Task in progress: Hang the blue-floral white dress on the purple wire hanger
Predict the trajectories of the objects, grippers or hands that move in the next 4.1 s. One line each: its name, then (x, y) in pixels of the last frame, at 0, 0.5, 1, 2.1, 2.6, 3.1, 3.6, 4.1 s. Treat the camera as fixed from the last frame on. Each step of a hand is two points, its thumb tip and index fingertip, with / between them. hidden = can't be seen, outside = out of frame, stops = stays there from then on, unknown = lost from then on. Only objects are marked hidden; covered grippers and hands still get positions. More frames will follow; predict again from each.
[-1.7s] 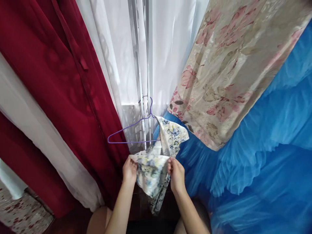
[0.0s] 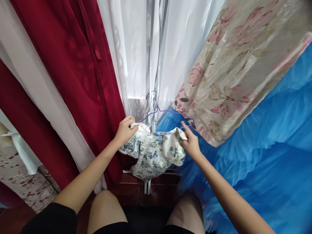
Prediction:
blue-floral white dress: (152, 151) (158, 150) (160, 155) hidden hidden hidden (141, 158) (141, 155)
purple wire hanger: (158, 114) (158, 114) (158, 114) hidden hidden hidden (148, 117) (148, 117)
left hand: (138, 125)/(135, 128) (134, 122)/(130, 118) (126, 128)/(126, 129) unknown
right hand: (184, 139)/(181, 123) (188, 131)/(189, 133) (190, 128)/(179, 132) (178, 219)/(171, 203) outside (208, 230)/(204, 225) (148, 166)/(148, 172) (153, 171)/(157, 177)

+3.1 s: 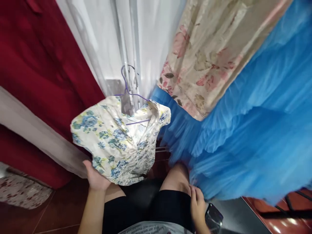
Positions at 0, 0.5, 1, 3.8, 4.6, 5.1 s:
blue-floral white dress: hidden (126, 142) (126, 139) (155, 160) (138, 135) (133, 132)
right hand: (192, 189)/(189, 186) (134, 149)/(135, 154) (140, 153)/(144, 157) (168, 136)/(165, 142) (149, 103)/(149, 107) (157, 104)/(154, 109)

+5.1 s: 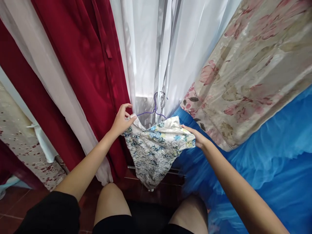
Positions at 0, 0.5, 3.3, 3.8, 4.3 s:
purple wire hanger: (155, 114) (155, 114) hidden (163, 116) (163, 116)
left hand: (135, 117)/(133, 107) (129, 116)/(131, 114) unknown
right hand: (181, 126)/(177, 130) (187, 148)/(185, 154) (183, 191)/(177, 193) (161, 163)/(163, 175) (164, 169)/(166, 180)

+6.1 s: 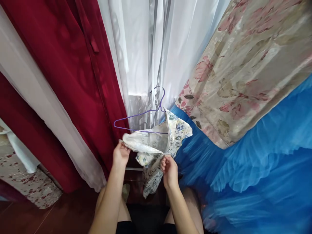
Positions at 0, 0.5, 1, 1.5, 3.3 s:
blue-floral white dress: (158, 148) (168, 172) (172, 170) (164, 169) (155, 154)
left hand: (123, 137)/(123, 140) (170, 154)/(172, 152) (146, 174)/(148, 168) (129, 157)/(130, 160) (124, 122)/(124, 125)
right hand: (167, 156)/(167, 162) (167, 163)/(160, 162) (172, 152)/(168, 150) (177, 144)/(177, 144) (197, 128)/(184, 132)

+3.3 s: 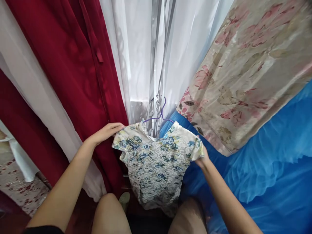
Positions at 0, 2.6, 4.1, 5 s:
blue-floral white dress: (157, 162) (151, 172) (154, 177) (152, 167)
purple wire hanger: (160, 120) (154, 122) stops
left hand: (126, 129)/(126, 133) (135, 190)/(150, 182) (161, 215)/(157, 199) (160, 203)/(159, 209)
right hand: (199, 136)/(186, 139) (176, 212)/(170, 212) (175, 201)/(182, 212) (159, 194)/(158, 204)

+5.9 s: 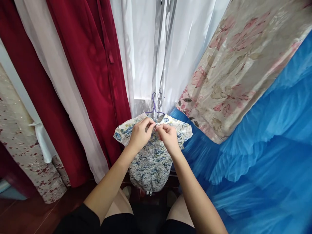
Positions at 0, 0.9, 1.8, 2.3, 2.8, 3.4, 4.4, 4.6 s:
blue-floral white dress: (152, 153) (156, 160) (178, 190) (171, 151) (157, 155) (146, 147) (155, 156) (148, 164)
purple wire hanger: (155, 113) (155, 113) (155, 113) (155, 113) (155, 113) (155, 113) (152, 107) (117, 113)
left hand: (155, 125)/(156, 124) (132, 149)/(132, 151) (155, 187)/(153, 189) (158, 145)/(152, 152) (127, 141)/(126, 141) (110, 124)/(114, 124) (136, 113)/(135, 116) (121, 106)/(121, 116)
right hand: (156, 127)/(156, 133) (160, 162)/(160, 170) (189, 166)/(188, 173) (175, 111)/(177, 116) (174, 123)/(173, 124) (170, 124)/(167, 124) (182, 111)/(185, 117) (157, 135)/(154, 144)

